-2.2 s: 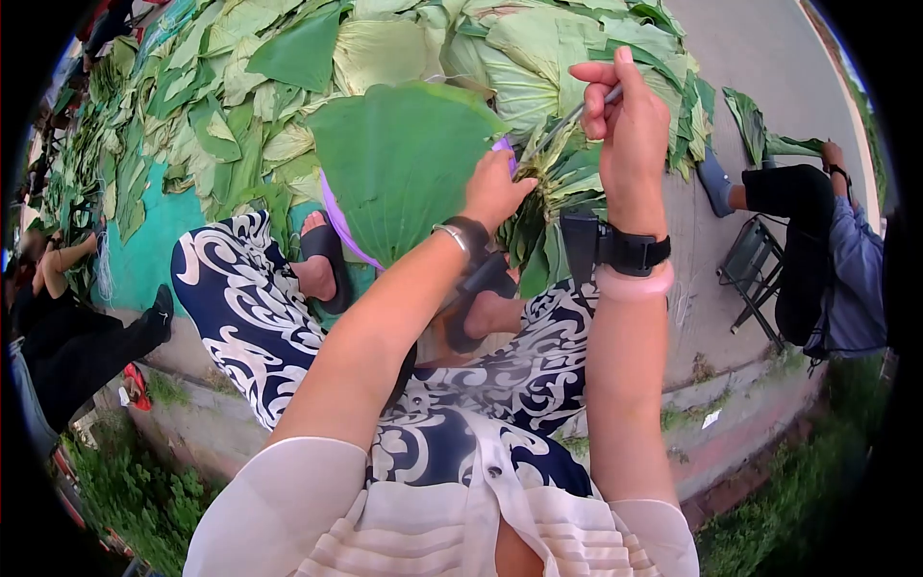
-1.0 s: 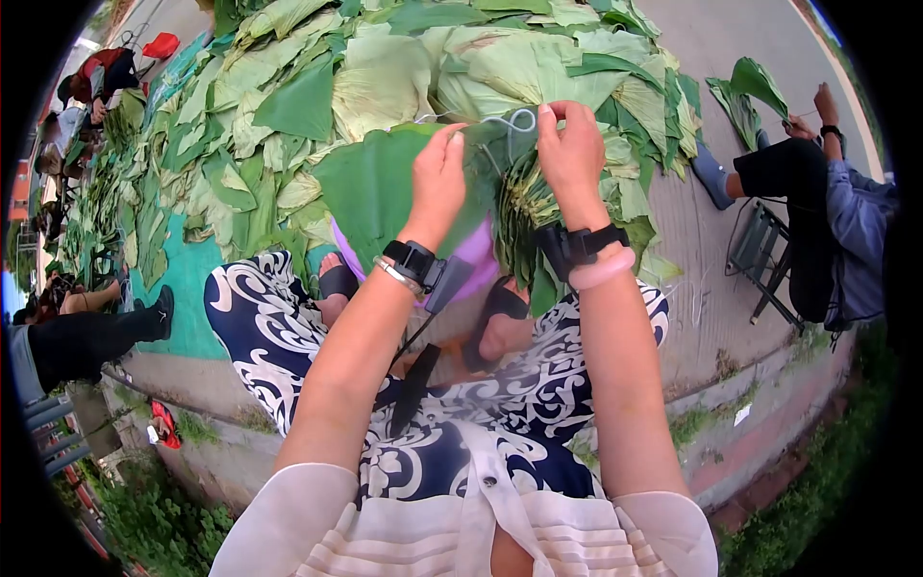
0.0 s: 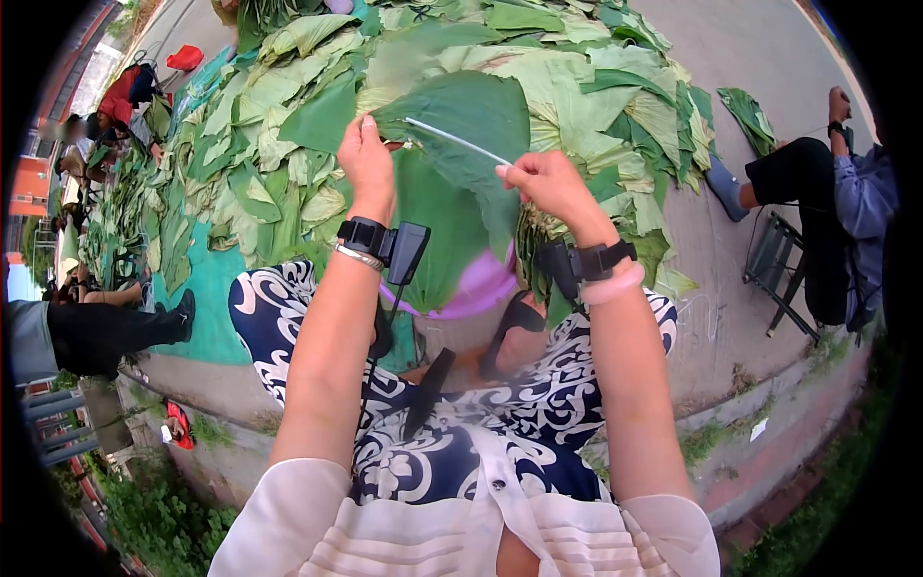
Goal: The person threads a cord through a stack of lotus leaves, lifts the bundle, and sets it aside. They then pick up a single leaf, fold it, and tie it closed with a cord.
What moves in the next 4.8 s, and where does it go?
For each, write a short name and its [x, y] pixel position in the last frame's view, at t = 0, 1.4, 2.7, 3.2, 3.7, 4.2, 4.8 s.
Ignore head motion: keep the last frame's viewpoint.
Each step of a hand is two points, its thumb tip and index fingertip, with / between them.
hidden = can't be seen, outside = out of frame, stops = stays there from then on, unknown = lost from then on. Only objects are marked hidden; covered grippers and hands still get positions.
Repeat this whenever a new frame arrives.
grey cord: [459, 141] [527, 168] [535, 162] [542, 133] [564, 154] [514, 178] [469, 170]
dark green lotus leaf: [464, 137] [412, 217] [424, 202] stops
small light green lotus leaf: hidden hidden hidden hidden hidden [515, 226] [476, 219]
left hand: [368, 117]/[377, 109] [424, 299]/[435, 300] [527, 216]/[513, 207] [557, 222]/[550, 204] [537, 222]/[534, 217] [505, 189]/[503, 185] [454, 149]/[453, 151]
right hand: [503, 173]/[513, 184] [549, 101]/[536, 114] [545, 109]/[531, 126] [591, 118]/[564, 145] [592, 112]/[554, 125] [527, 179]/[528, 176] [482, 190]/[487, 190]

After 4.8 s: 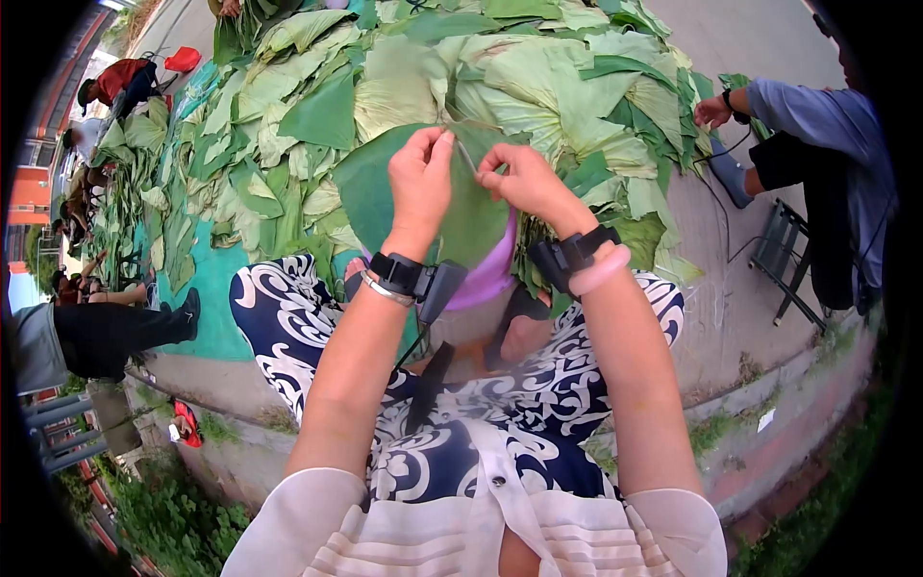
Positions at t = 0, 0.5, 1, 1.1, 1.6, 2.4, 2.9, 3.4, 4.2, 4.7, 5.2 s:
grey cord: [466, 156] [434, 134] [558, 134] [557, 135] [536, 141] [531, 165] [544, 178] [558, 194] [535, 182] [502, 168] [470, 168]
small light green lotus leaf: [470, 202] [430, 182] [408, 182] [413, 188] [401, 200] [413, 194] stops
broad green lotus leaf: hidden hidden hidden hidden hidden hidden hidden hidden [524, 244] [501, 231] [483, 228]
left hand: [449, 135]/[448, 137] [334, 161]/[341, 160] [363, 234]/[366, 229] [373, 237]/[380, 239] [408, 260]/[413, 262] [460, 250]/[458, 262] [541, 209]/[524, 193] [530, 204]/[528, 197] [529, 214]/[497, 192] [499, 198]/[497, 183] [470, 188]/[478, 163]
right hand: [479, 176]/[485, 176] [533, 110]/[530, 130] [570, 90]/[560, 103] [567, 90]/[557, 105] [558, 89]/[548, 103] [540, 95]/[532, 116] [546, 103]/[541, 132] [554, 103]/[542, 130] [547, 107]/[540, 120] [540, 110]/[535, 124] [490, 181]/[495, 171]

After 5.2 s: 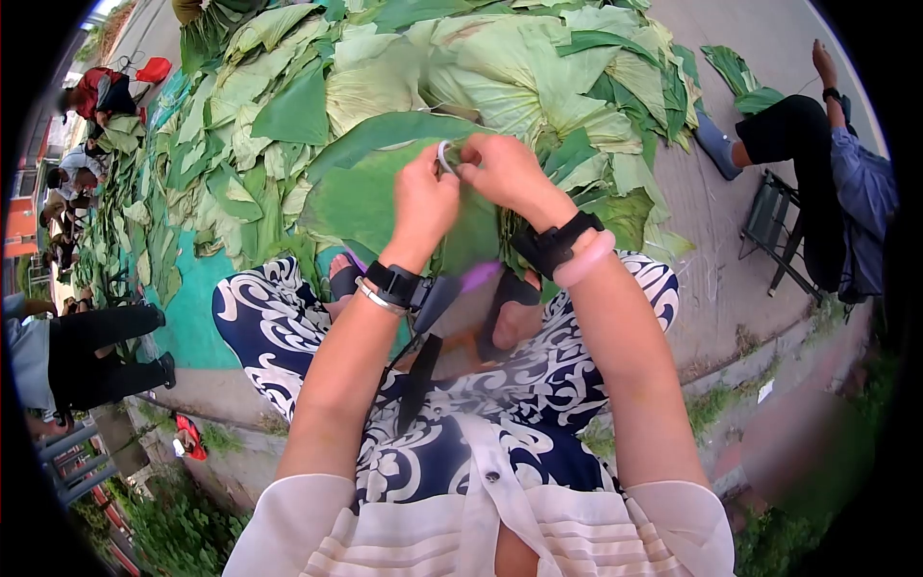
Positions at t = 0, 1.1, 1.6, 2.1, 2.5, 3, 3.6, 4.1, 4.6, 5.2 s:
grey cord: [446, 156] [400, 144] [490, 137] [513, 129] [478, 160] [506, 145] [527, 139] [505, 151] [473, 176] [473, 176]
broad green lotus leaf: [464, 216] [406, 166] [268, 137] [392, 179] [354, 140] [395, 191] [400, 197] stops
stack of lotus leaves: [381, 188] [381, 188] [381, 188] [381, 188] [381, 188] [381, 188] [381, 188] [381, 188] [381, 188] [372, 214]
left hand: [446, 177]/[453, 150] [314, 132]/[304, 110] [186, 199]/[176, 194] [361, 242]/[362, 240] [323, 180]/[321, 175] [400, 270]/[399, 270] [391, 272]/[394, 279] [389, 285]/[396, 287] [393, 266]/[408, 281] [396, 265]/[406, 267]
right hand: [467, 168]/[472, 157] [490, 184]/[499, 181] [546, 93]/[535, 116] [523, 84]/[518, 108] [516, 84]/[512, 110] [511, 82]/[510, 99] [554, 82]/[559, 81] [532, 93]/[546, 91] [458, 212]/[476, 209] [448, 274]/[462, 266]

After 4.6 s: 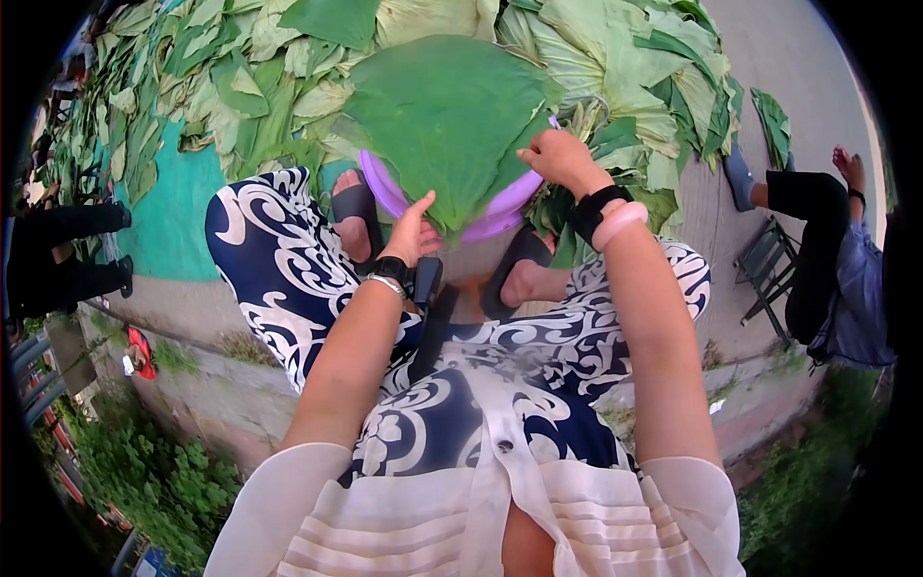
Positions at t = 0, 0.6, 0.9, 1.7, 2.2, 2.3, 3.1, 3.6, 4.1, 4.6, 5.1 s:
white string: hidden hidden hidden [448, 246] [460, 218] [466, 213] [424, 121] [421, 126] [417, 115] [449, 102] [444, 107]
left hand: [427, 194]/[432, 213] [436, 194]/[441, 199] [436, 194]/[443, 199] [434, 201]/[433, 205] [446, 211]/[453, 202] [458, 219]/[467, 210] [435, 163]/[446, 169] [434, 159]/[445, 169] [435, 161]/[446, 170] [446, 131]/[455, 137] [439, 101]/[430, 109]
right hand: [522, 157]/[536, 159] [480, 217]/[493, 212] [476, 227]/[477, 228] [445, 264]/[454, 270] [460, 217]/[464, 229] [459, 208]/[464, 222] [519, 24]/[516, 29] [501, 49]/[506, 50] [500, 18]/[507, 34] [486, 89]/[477, 99] [468, 96]/[459, 110]

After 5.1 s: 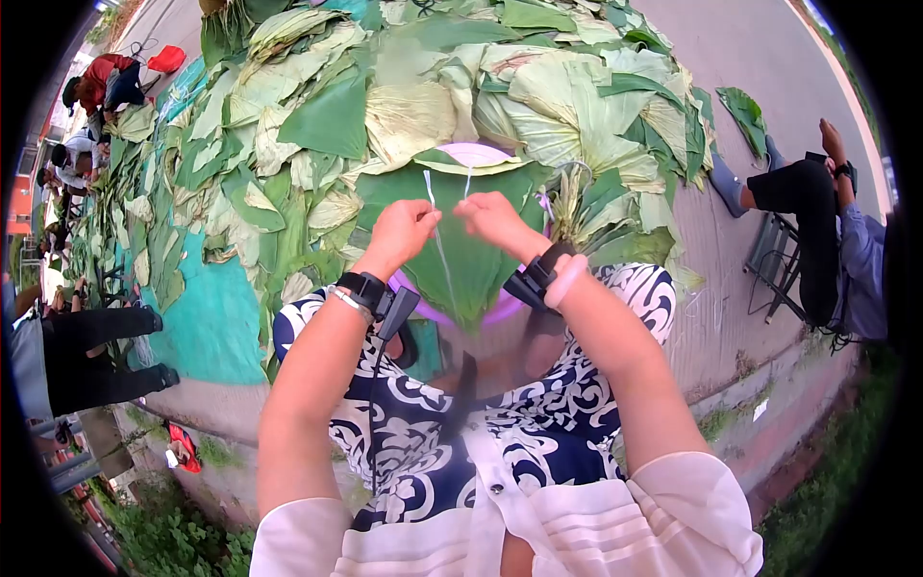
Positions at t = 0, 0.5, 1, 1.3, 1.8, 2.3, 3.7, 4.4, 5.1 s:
white string: [444, 219] [456, 203] [458, 207] [457, 215] [447, 215] [449, 208] [467, 191] stops
left hand: [439, 216]/[433, 223] [453, 200]/[449, 199] [451, 203]/[462, 200] [453, 201]/[460, 193] [424, 196]/[414, 187] [423, 189]/[414, 181] [464, 214]/[470, 205] [461, 222]/[459, 212] [458, 212]/[457, 217]
right hand: [463, 205]/[458, 218] [448, 217]/[449, 224] [457, 203]/[447, 227] [459, 203]/[445, 224] [467, 224]/[461, 232] [465, 192]/[466, 198] [461, 192]/[458, 205] [481, 185]/[469, 194] [483, 183]/[473, 190]

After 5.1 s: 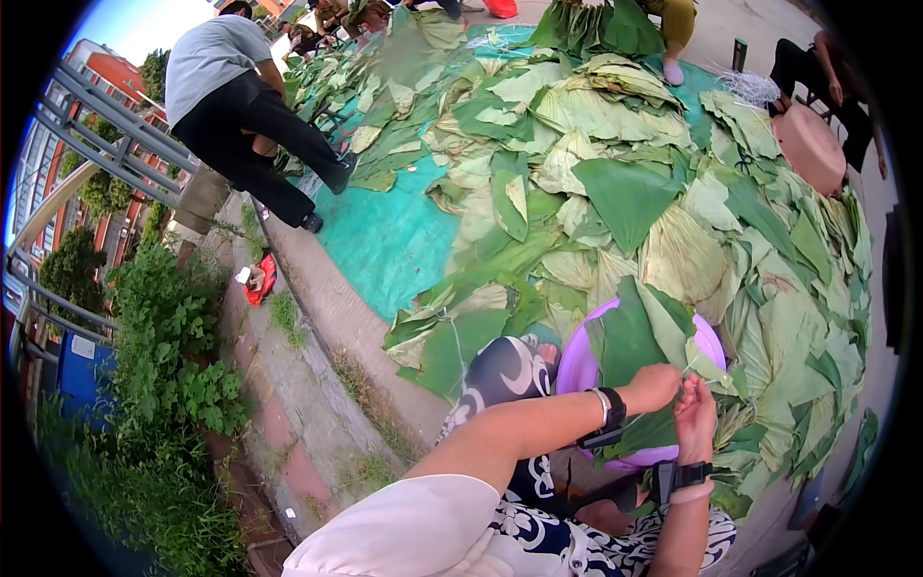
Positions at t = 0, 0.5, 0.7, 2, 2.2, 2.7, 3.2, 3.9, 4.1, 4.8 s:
stack of lotus leaves: [649, 349] [649, 349] [649, 349] [649, 349] [649, 349] [649, 349] [649, 349] [644, 375] [644, 373] [626, 341]
white string: [687, 374] [682, 376] [678, 376] [681, 375] [679, 377] [673, 381] [675, 383] [663, 382] [668, 376] [596, 334]
left hand: [673, 384]/[668, 386] [674, 376]/[675, 380] [674, 379]/[677, 376] [676, 378]/[677, 373] [676, 378]/[673, 372] [666, 380]/[660, 375] [661, 377]/[644, 370] [611, 423]/[593, 427] [620, 424]/[605, 428] [585, 344]/[594, 335]
right hand: [704, 379]/[695, 377] [692, 379]/[680, 387] [687, 381]/[674, 387] [677, 380]/[673, 375] [677, 382]/[673, 378] [680, 382]/[683, 379] [695, 380]/[698, 380] [704, 388]/[702, 389] [706, 388]/[706, 389] [741, 378]/[735, 379]

